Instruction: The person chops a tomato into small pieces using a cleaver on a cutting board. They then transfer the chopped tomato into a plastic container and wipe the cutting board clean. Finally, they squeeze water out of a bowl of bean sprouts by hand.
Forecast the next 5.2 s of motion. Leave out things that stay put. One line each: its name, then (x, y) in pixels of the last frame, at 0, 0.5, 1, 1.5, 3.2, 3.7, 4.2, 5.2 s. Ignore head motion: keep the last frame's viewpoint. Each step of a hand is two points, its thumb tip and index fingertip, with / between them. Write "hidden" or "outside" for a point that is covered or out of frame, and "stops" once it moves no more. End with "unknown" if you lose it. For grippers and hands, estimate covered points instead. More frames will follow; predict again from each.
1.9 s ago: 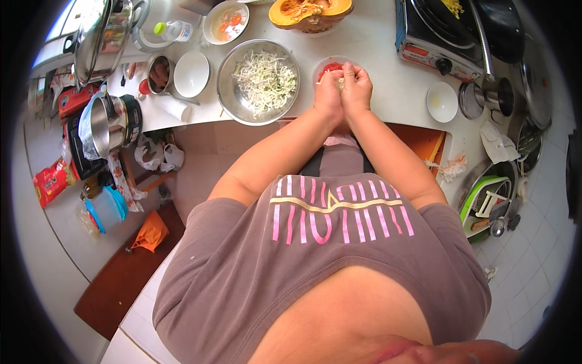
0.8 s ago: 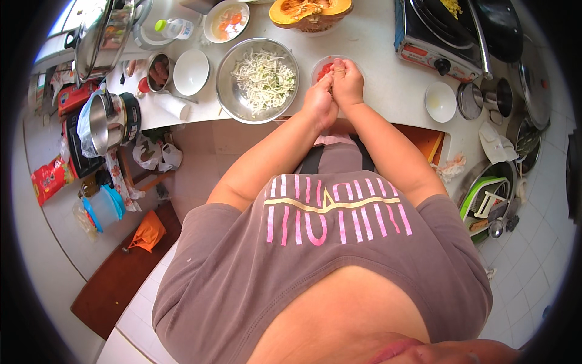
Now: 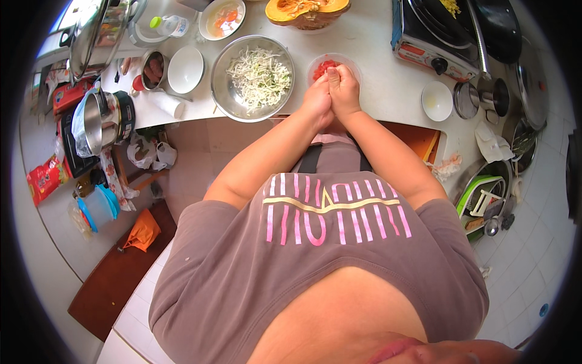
handful of bean sprouts: hidden hidden hidden (331, 72) (331, 78) (330, 85) (329, 86) (329, 79)
left hand: (333, 75)/(342, 71) (320, 69)/(334, 67) (316, 73)/(329, 71) (318, 72)/(330, 65) (327, 76)/(330, 69) (324, 75)/(325, 74) (332, 74)/(330, 73) (331, 77)/(329, 70)
right hand: (328, 67)/(332, 74) (327, 76)/(319, 62) (320, 82)/(315, 66) (315, 80)/(314, 63) (344, 53)/(335, 52) (337, 75)/(328, 65) (336, 73)/(327, 66) (340, 80)/(339, 73)

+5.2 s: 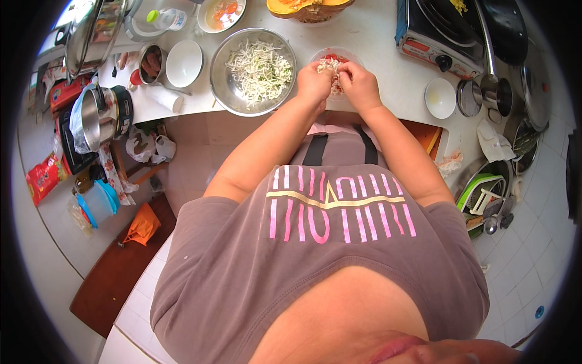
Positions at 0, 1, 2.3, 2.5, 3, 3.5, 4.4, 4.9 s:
handful of bean sprouts: hidden hidden (250, 61) (248, 63) (251, 62) (260, 69) (259, 63) (259, 63)
left hand: (333, 71)/(331, 64) (280, 66)/(280, 63) (254, 76)/(239, 65) (254, 71)/(241, 60) (251, 62)/(251, 60) (247, 63)/(249, 63) (254, 71)/(250, 56) (240, 78)/(236, 66)
right hand: (342, 74)/(342, 67) (349, 56)/(348, 53) (258, 52)/(251, 43) (258, 61)/(250, 54) (255, 70)/(250, 53) (261, 55)/(265, 55) (262, 41)/(251, 54) (264, 40)/(257, 54)

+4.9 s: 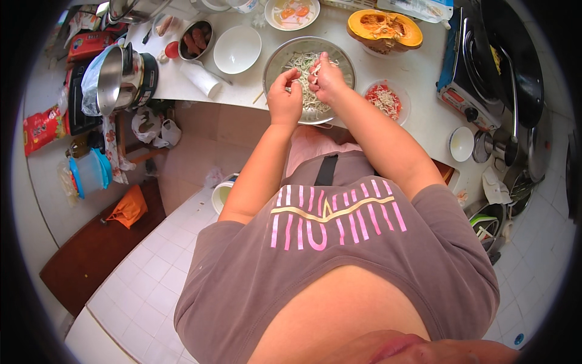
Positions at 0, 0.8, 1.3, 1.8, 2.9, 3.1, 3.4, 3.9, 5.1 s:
handful of bean sprouts: (315, 73) (383, 96) (386, 99) hidden (391, 99) (390, 100) (390, 100) (385, 103) (383, 107)
left hand: (295, 83)/(294, 69) (378, 87)/(385, 82) (378, 88)/(383, 78) (392, 101)/(394, 88) (386, 116)/(391, 82) (385, 115)/(387, 82) (381, 115)/(390, 85) (380, 110)/(390, 89) (377, 120)/(377, 109)
right hand: (325, 53)/(315, 64) (385, 89)/(373, 87) (392, 88)/(381, 87) (391, 88)/(384, 84) (397, 85)/(382, 85) (398, 85)/(382, 85) (395, 82)/(383, 84) (386, 87)/(381, 88) (386, 91)/(383, 90)

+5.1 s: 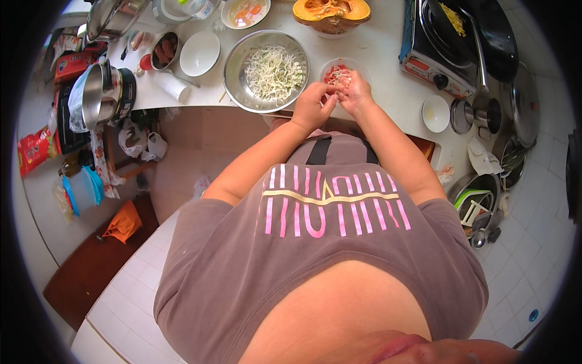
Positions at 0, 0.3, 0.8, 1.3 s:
left hand: (337, 99)/(335, 88) (345, 98)/(344, 83) (342, 82)/(340, 81) (348, 81)/(346, 78)

